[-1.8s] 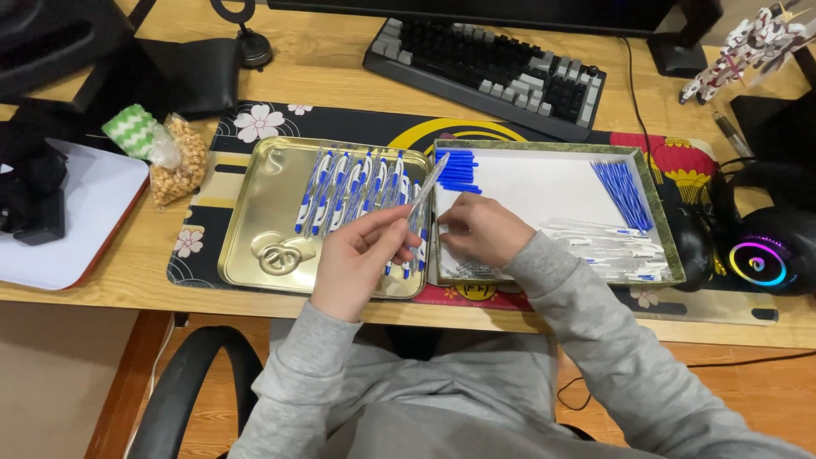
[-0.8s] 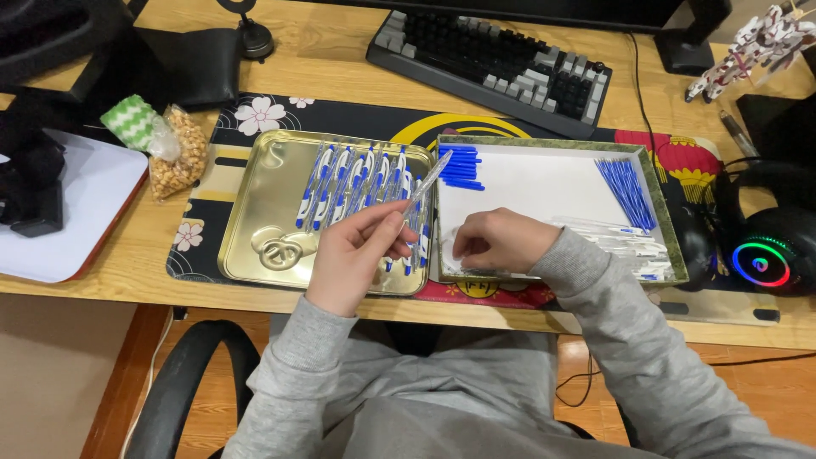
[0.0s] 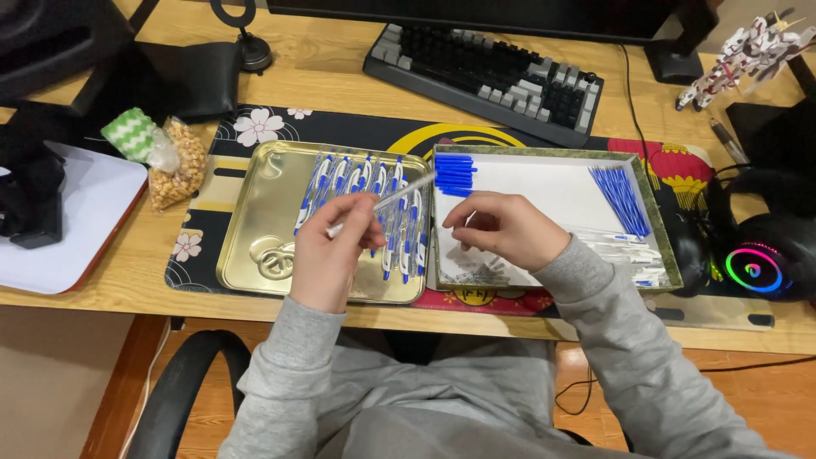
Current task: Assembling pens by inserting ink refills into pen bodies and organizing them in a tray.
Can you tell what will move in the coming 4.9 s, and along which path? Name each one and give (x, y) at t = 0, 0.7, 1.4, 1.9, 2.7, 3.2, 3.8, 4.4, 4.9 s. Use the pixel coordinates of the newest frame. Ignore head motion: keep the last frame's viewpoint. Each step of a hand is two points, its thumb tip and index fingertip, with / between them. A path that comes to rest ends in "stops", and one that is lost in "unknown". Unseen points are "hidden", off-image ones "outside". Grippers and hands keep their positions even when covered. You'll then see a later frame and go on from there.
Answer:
clear pen body with white clip: (383, 204) (420, 253) (423, 256) (424, 256) (395, 234) (383, 233) (391, 237) (417, 251) (417, 245)
thin blue ink refill: hidden hidden hidden hidden hidden hidden hidden (576, 199) (536, 187)
left hand: (366, 201)/(374, 199) (446, 249)/(445, 257) (447, 251)/(445, 247) (453, 255)/(455, 249) (416, 212)/(409, 259) (394, 211)/(418, 221) (411, 215)/(425, 219) (445, 234)/(452, 231) (446, 234)/(447, 231)
right hand: (459, 235)/(447, 225) (447, 236)/(437, 221) (444, 237)/(446, 225) (441, 239)/(445, 228) (536, 200)/(563, 204) (554, 198)/(578, 190) (570, 189)/(591, 180) (579, 208)/(584, 207) (536, 204)/(542, 191)

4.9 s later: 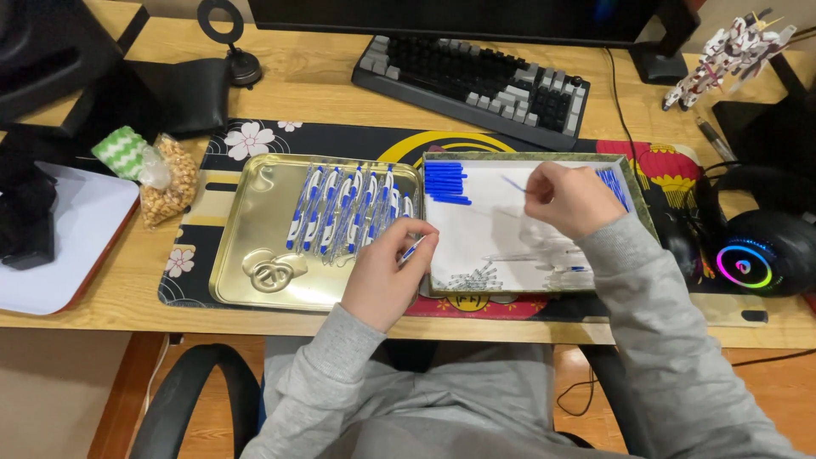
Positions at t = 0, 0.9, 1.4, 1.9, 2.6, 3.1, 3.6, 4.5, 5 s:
clear pen body with white clip: (407, 254) (423, 267) (403, 266) (404, 268) (411, 265) (412, 266) (404, 260) (411, 264) (408, 257)
thin blue ink refill: (525, 191) (445, 254) hidden hidden hidden hidden hidden hidden hidden
blue plastic pen plunger: hidden hidden hidden hidden hidden (453, 184) (464, 182) (459, 234) (447, 233)
left hand: (435, 242)/(436, 239) (450, 262)/(449, 256) (429, 251)/(427, 251) (433, 253)/(431, 253) (438, 256)/(439, 253) (441, 257)/(441, 255) (428, 247)/(431, 246) (449, 248)/(450, 242) (447, 245)/(448, 237)
right hand: (525, 207)/(531, 195) (466, 203)/(449, 213) (461, 195)/(467, 188) (456, 181)/(465, 185) (458, 172)/(461, 177) (454, 188)/(455, 183) (466, 187)/(464, 175) (467, 227)/(462, 219) (448, 232)/(449, 230)

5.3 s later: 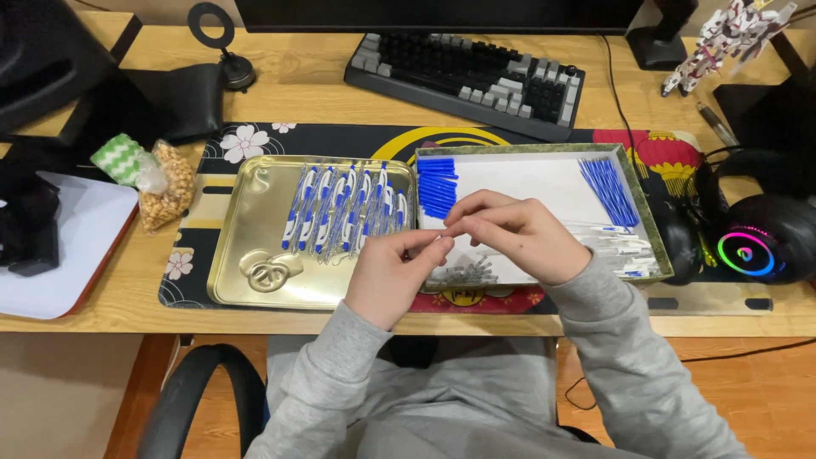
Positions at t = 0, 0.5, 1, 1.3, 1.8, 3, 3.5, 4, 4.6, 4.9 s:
clear pen body with white clip: (411, 255) (337, 199) (275, 189) (276, 185) (286, 186) (293, 184) (287, 193) (277, 208) stops
clear pen body with white clip: hidden hidden hidden hidden hidden hidden (559, 221) (559, 216) (429, 207) (385, 196)
left hand: (449, 241)/(453, 232) (346, 199)/(334, 188) (290, 197)/(278, 181) (284, 186)/(279, 179) (282, 185)/(289, 185) (307, 186)/(300, 187) (322, 175)/(312, 169) (345, 189)/(346, 179) (412, 214)/(420, 204) (377, 193)/(380, 192)
right hand: (462, 223)/(445, 236) (481, 208)/(459, 206) (474, 213)/(453, 208) (470, 213)/(449, 208) (471, 210)/(453, 205) (537, 226)/(536, 214) (542, 224)/(538, 211) (548, 217)/(547, 203) (474, 215)/(463, 198) (452, 266)/(452, 260)

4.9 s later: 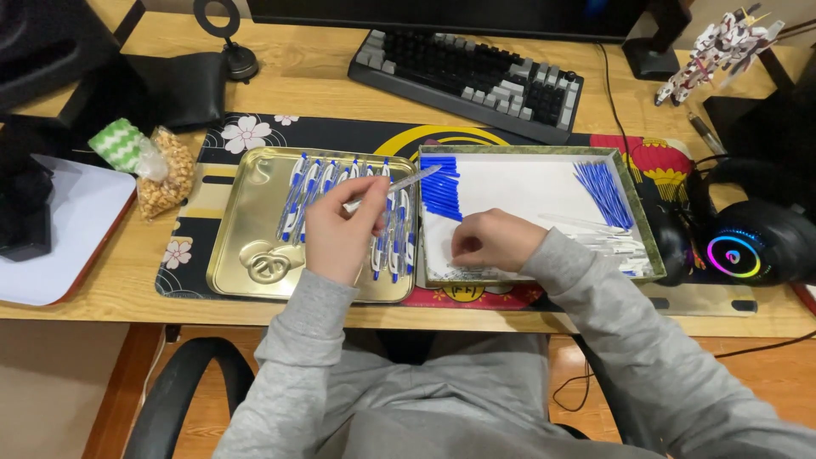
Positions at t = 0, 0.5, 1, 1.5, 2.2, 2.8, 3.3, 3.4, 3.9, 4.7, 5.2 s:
clear pen body with white clip: (393, 187) (398, 209) (417, 227) (420, 224) (420, 226) (419, 237) (418, 245) (421, 248) (403, 226) (398, 227) (405, 233)
small metal spring: hidden (451, 237) (443, 215) hidden hidden hidden hidden hidden hidden hidden hidden
thin blue ink refill: hidden hidden hidden hidden (605, 187) (477, 229) (473, 230) (462, 237) hidden hidden hidden
blue plastic pen plunger: hidden hidden hidden hidden hidden hidden hidden hidden hidden (461, 193) (460, 209)
left hand: (386, 184)/(388, 183) (413, 198)/(408, 201) (439, 225)/(441, 214) (441, 219)/(447, 210) (446, 220)/(449, 210) (448, 228)/(453, 224) (443, 241)/(448, 235) (450, 248)/(450, 238) (432, 219)/(431, 215) (424, 217)/(424, 214) (438, 225)/(438, 219)
right hand: (454, 261)/(453, 255) (446, 241)/(449, 233) (448, 218)/(443, 210) (477, 188)/(478, 203) (594, 197)/(599, 192) (487, 227)/(478, 221) (481, 228)/(474, 222) (469, 236)/(463, 229) (448, 214)/(450, 188) (456, 201)/(452, 186) (466, 209)/(456, 204)

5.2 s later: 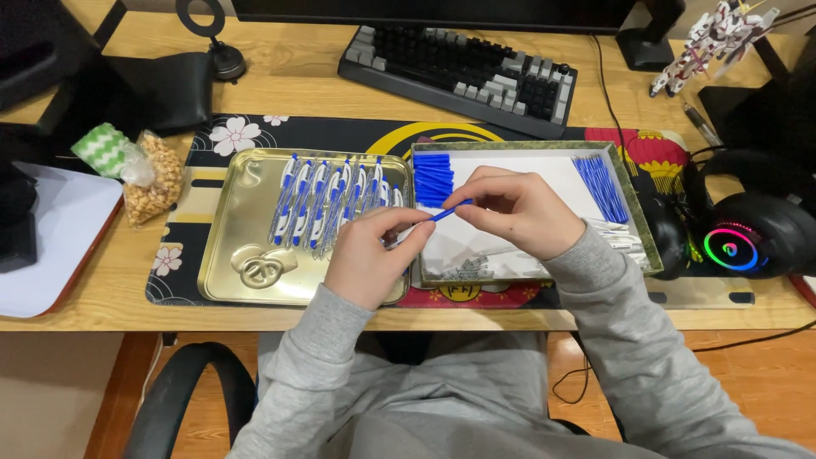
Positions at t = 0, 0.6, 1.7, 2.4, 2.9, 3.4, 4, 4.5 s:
clear pen body with white clip: (396, 235) (404, 235) (406, 228) (371, 238) (315, 224) (236, 194) (261, 205) (272, 199)
left hand: (429, 226)/(430, 219) (432, 224)/(432, 219) (434, 214)/(428, 214) (360, 176)/(389, 223) (312, 180)/(321, 176) (238, 204)/(233, 192) (261, 225)/(259, 213) (272, 214)/(272, 213)
right hand: (457, 209)/(447, 204) (462, 197)/(461, 195) (454, 209)/(440, 199) (450, 213)/(432, 207) (446, 214)/(430, 209) (460, 212)/(444, 206) (502, 216)/(498, 210) (539, 223)/(541, 218)

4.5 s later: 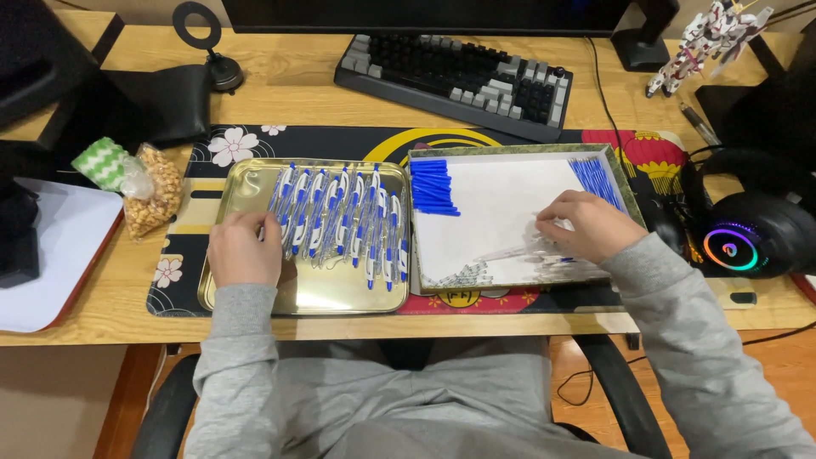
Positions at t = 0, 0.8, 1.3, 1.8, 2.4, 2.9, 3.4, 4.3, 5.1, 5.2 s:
clear pen body with white clip: hidden (560, 215) (438, 194) (365, 212) (386, 224) (375, 254) (377, 239) (376, 240) (396, 245) (397, 246)
small metal spring: hidden hidden hidden hidden hidden hidden hidden (461, 256) (435, 228) (431, 231)
left hand: (272, 222)/(272, 221) (257, 213)/(262, 206) (406, 221)/(406, 200) (342, 203)/(343, 198) (366, 203)/(376, 197) (384, 221)/(389, 192) (387, 227)/(398, 208) (385, 227)/(397, 209) (424, 236)/(426, 228) (426, 238)/(427, 229)
right hand: (539, 226)/(541, 221) (556, 214)/(552, 207) (468, 188)/(464, 172) (460, 264)/(457, 256) (451, 253)/(454, 250) (456, 249)/(457, 246) (455, 258)/(454, 252) (466, 251)/(466, 246) (445, 229)/(439, 221) (441, 232)/(435, 224)

